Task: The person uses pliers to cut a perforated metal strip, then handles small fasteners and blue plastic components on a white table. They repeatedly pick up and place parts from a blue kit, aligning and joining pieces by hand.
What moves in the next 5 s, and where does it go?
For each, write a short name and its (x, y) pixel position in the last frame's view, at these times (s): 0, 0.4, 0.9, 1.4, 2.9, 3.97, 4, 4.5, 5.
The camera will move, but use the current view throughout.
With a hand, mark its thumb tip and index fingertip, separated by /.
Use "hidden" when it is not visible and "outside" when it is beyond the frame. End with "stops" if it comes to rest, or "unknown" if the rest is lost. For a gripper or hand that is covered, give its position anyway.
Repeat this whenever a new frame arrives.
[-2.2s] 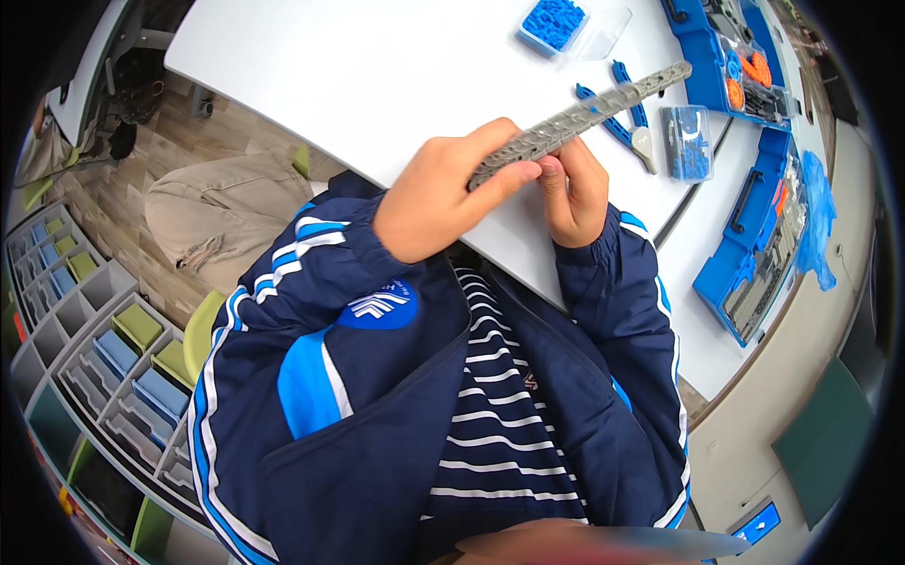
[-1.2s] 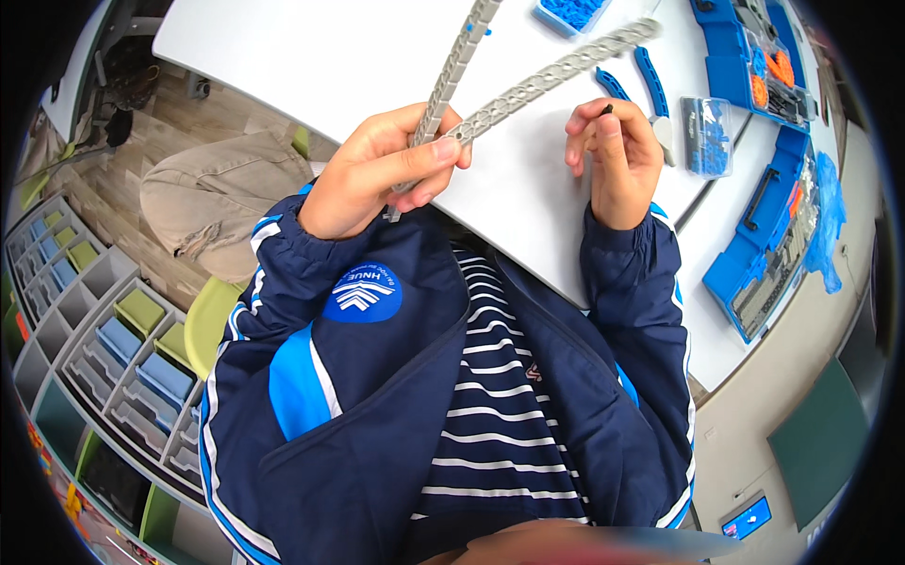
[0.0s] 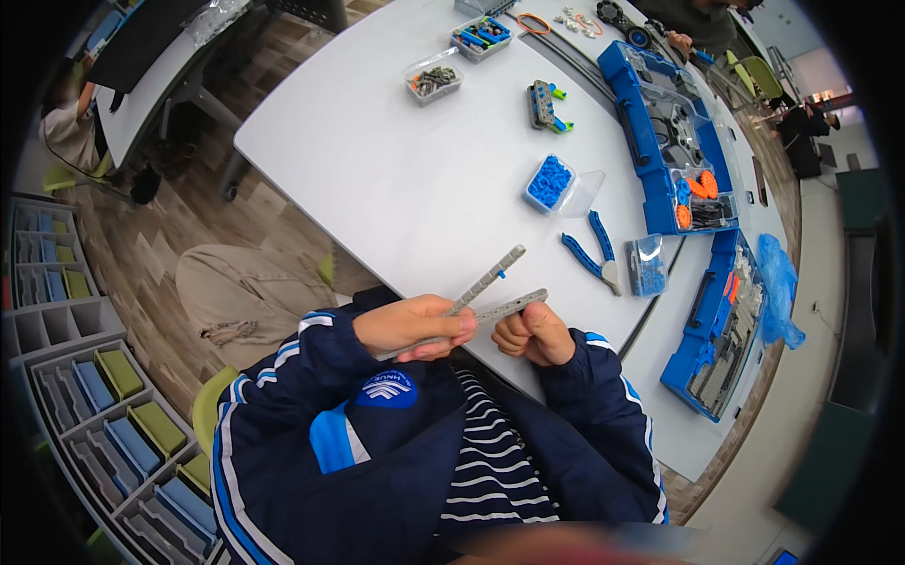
grey perforated beam with blue pins: (464, 301) (350, 271) (310, 229) (327, 226) (352, 224) (449, 231) (451, 231) (469, 221) (438, 247)
grey perforated beam: (474, 322) (376, 298) (341, 243) (349, 240) (407, 244) (590, 288) (595, 282) (561, 282) (494, 307)
left hand: (474, 321)/(452, 345) (368, 302)/(353, 335) (331, 235)/(338, 274) (343, 230)/(358, 256) (411, 231)/(401, 222) (531, 276)/(549, 235) (533, 284)/(551, 239) (554, 291)/(562, 253) (486, 292)/(476, 290)
right hand: (540, 304)/(532, 340) (516, 339)/(538, 362) (517, 34)/(513, 34) (519, 26)/(507, 16) (453, 305)/(436, 283) (584, 331)/(551, 348) (580, 330)/(553, 352) (551, 326)/(540, 362) (507, 329)/(485, 349)

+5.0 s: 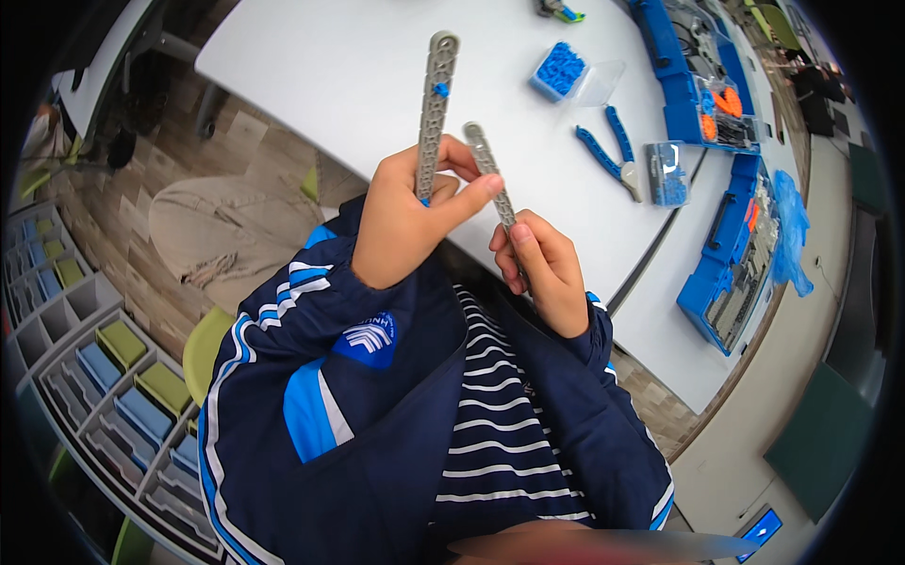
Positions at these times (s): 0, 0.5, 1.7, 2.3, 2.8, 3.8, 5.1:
grey perforated beam with blue pins: (431, 134) (334, 188) (392, 197) (392, 200) (423, 189) (310, 138) (424, 158)
grey perforated beam: (502, 205) (392, 233) (372, 257) (377, 242) (359, 234) (318, 214) hidden
left hand: (492, 184)/(480, 185) (362, 176)/(384, 209) (406, 200)/(388, 250) (410, 205)/(392, 250) (417, 197)/(406, 230) (333, 135)/(342, 183) (439, 160)/(454, 182)
right hand: (517, 232)/(491, 256) (430, 228)/(434, 224) (427, 203)/(409, 173) (429, 196)/(412, 182) (448, 180)/(443, 167) outside (727, 346)/(725, 346)

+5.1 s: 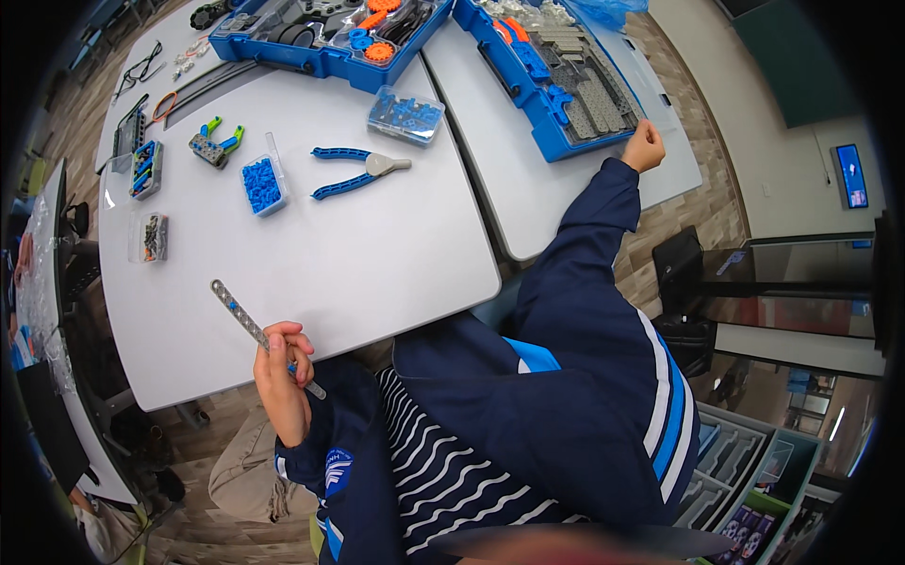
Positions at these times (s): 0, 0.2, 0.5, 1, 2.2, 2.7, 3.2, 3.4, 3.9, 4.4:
grey perforated beam with blue pins: (264, 340) (265, 341) (268, 341) (273, 336) (249, 350) (235, 395) (239, 380) (241, 378) (253, 352) (289, 238)
long grey perforated beam: hidden hidden hidden hidden (435, 163) (303, 301) (305, 301) (308, 303) (322, 284) (356, 211)
dark grey perforated plates: hidden hidden hidden hidden hidden hidden (497, 63) (458, 101) (473, 112) (473, 112)
left hand: (269, 333)/(296, 326) (271, 332)/(297, 326) (276, 331)/(297, 325) (279, 331)/(299, 325) (277, 343)/(283, 318) (239, 363)/(251, 345) (239, 346)/(256, 335) (241, 343)/(258, 333) (258, 321)/(279, 308) (296, 205)/(319, 205)
right hand: (645, 120)/(645, 122) (647, 121)/(647, 122) (655, 131)/(653, 131) (645, 126)/(646, 125) (524, 155)/(515, 146) (601, 72)/(615, 76) (522, 70)/(528, 61) (473, 101)/(477, 91) (424, 123)/(420, 111) (404, 224)/(394, 201)

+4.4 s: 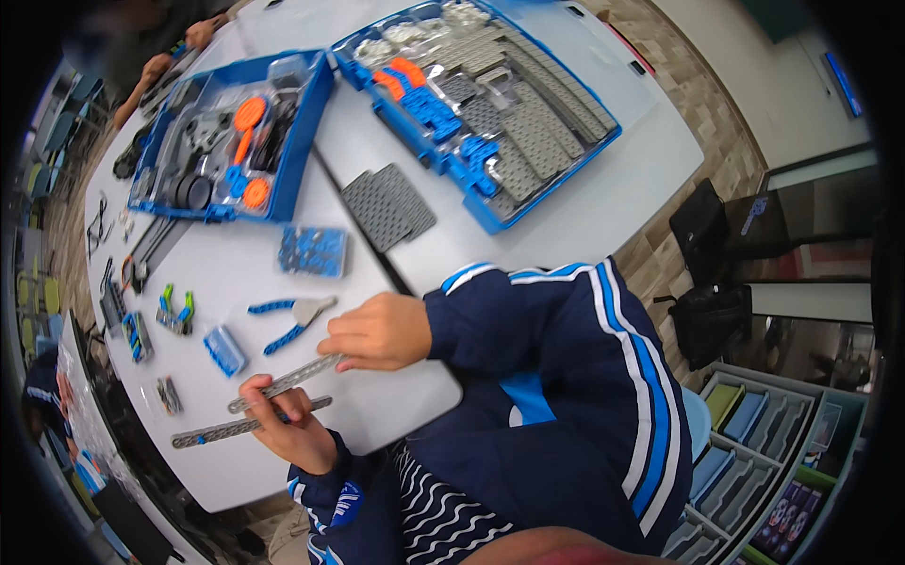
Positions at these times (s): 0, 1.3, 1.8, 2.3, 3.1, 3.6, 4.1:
grey perforated beam with blue pins: (249, 424) (580, 134) (595, 117) (112, 451) (255, 461) (214, 456) (250, 467)
left hand: (242, 395)/(264, 380) (563, 125)/(596, 106) (569, 101)/(592, 89) (134, 414)/(138, 361) (260, 458)/(269, 427) (226, 442)/(241, 409) (210, 462)/(224, 424)
right hand: (344, 369)/(326, 352) (331, 350)/(311, 342) (338, 338)/(324, 344) (537, 120)/(536, 102) (600, 96)/(596, 82) (603, 102)/(602, 94) (286, 397)/(279, 389)

